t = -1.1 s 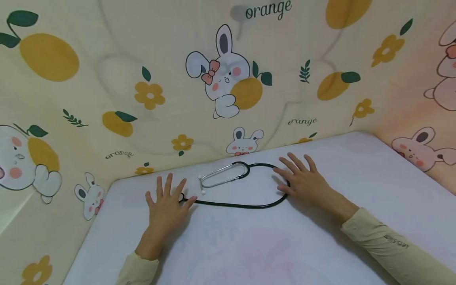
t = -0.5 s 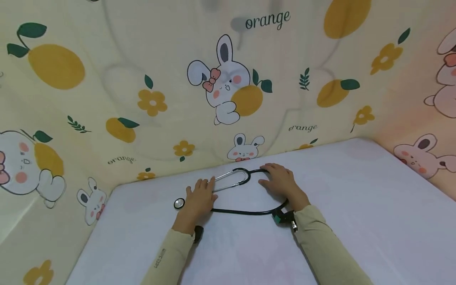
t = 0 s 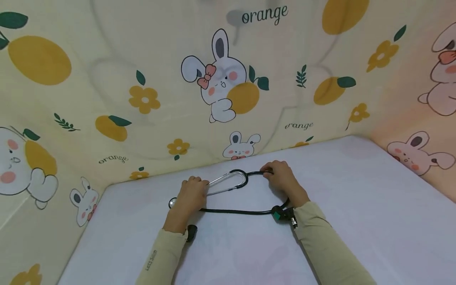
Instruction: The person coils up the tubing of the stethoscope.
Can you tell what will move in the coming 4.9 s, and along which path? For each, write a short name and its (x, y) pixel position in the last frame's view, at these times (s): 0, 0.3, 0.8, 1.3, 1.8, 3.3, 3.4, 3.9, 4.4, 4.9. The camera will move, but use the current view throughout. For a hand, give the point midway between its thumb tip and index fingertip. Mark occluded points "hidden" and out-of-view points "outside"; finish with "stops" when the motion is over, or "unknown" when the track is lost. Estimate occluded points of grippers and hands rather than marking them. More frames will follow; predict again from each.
black stethoscope: (247, 176) (251, 171) (252, 157) (252, 161) (267, 178) (224, 141) (210, 134) (175, 122) (187, 132) (224, 163)
left hand: (210, 191) (214, 185) (212, 174) (212, 178) (233, 193) (208, 171) (195, 166) (166, 159) (169, 160) (208, 174)
right hand: (267, 172) (271, 165) (272, 151) (272, 148) (258, 162) (216, 185) (216, 186) (223, 174) (212, 197) (236, 172)

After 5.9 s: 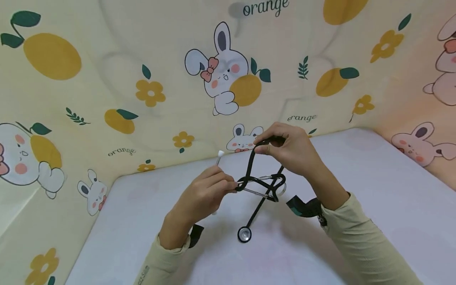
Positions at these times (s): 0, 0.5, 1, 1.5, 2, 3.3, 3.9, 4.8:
black stethoscope: (261, 182) (264, 189) (273, 187) (256, 163) (217, 139) (202, 130) (216, 138) (235, 168)
left hand: (241, 190) (245, 199) (253, 196) (239, 171) (207, 155) (192, 150) (204, 155) (230, 171)
right hand: (259, 147) (256, 148) (253, 144) (248, 146) (232, 167) (222, 178) (221, 183) (232, 171)

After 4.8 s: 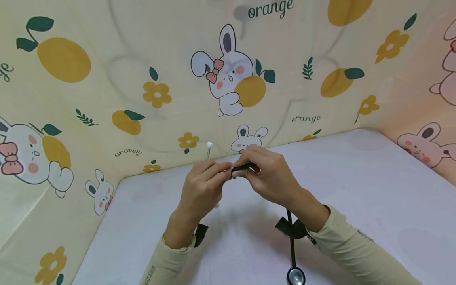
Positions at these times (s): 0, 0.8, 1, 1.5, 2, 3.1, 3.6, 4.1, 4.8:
black stethoscope: (241, 168) (263, 191) (263, 190) (260, 185) (263, 189) (248, 167) (213, 144) (195, 141) (195, 141)
left hand: (236, 171) (247, 197) (248, 196) (248, 187) (251, 187) (236, 175) (206, 157) (191, 150) (192, 148)
right hand: (238, 171) (246, 182) (247, 177) (248, 165) (246, 167) (248, 165) (236, 167) (231, 186) (233, 182)

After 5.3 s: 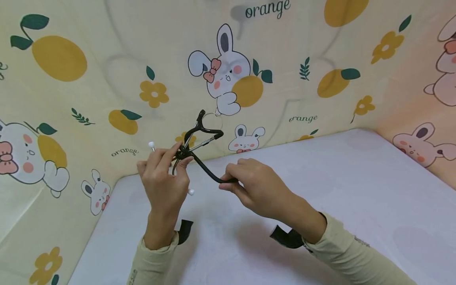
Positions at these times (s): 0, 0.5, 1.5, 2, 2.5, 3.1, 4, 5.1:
black stethoscope: (192, 140) (201, 147) (265, 191) (259, 176) (256, 172) (216, 148) (199, 142) (198, 143)
left hand: (190, 148) (200, 155) (255, 194) (249, 180) (251, 178) (215, 155) (198, 148) (199, 149)
right hand: (227, 187) (226, 186) (255, 160) (253, 151) (249, 154) (231, 156) (229, 162) (232, 164)

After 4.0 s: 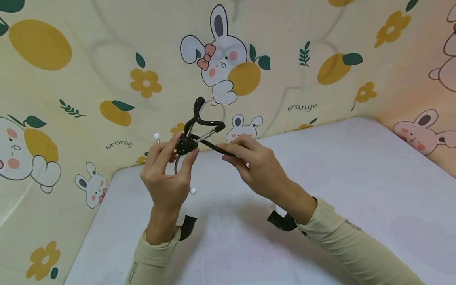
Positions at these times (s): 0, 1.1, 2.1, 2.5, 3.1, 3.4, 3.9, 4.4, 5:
black stethoscope: (192, 135) (192, 135) (222, 161) (224, 164) (221, 171) (225, 166) (228, 166) (230, 163) (245, 171)
left hand: (192, 140) (193, 141) (224, 161) (222, 166) (233, 173) (230, 170) (231, 171) (235, 166) (241, 175)
right hand: (224, 154) (228, 157) (232, 161) (234, 159) (228, 166) (232, 162) (236, 160) (239, 156) (252, 149)

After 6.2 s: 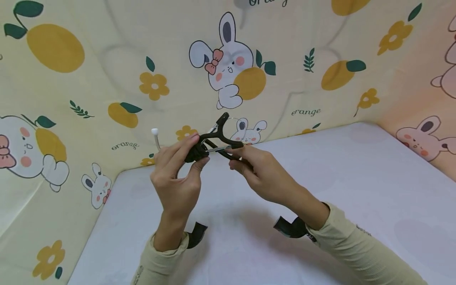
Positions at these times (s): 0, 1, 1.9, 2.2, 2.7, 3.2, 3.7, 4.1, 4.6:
black stethoscope: (206, 143) (205, 142) (197, 141) (192, 141) (201, 145) (224, 149) (225, 151) (218, 150) (197, 144)
left hand: (208, 145) (205, 144) (199, 142) (192, 141) (203, 146) (224, 152) (226, 153) (220, 152) (199, 144)
right hand: (231, 162) (230, 158) (228, 172) (227, 181) (231, 179) (255, 146) (268, 134) (261, 132) (220, 170)

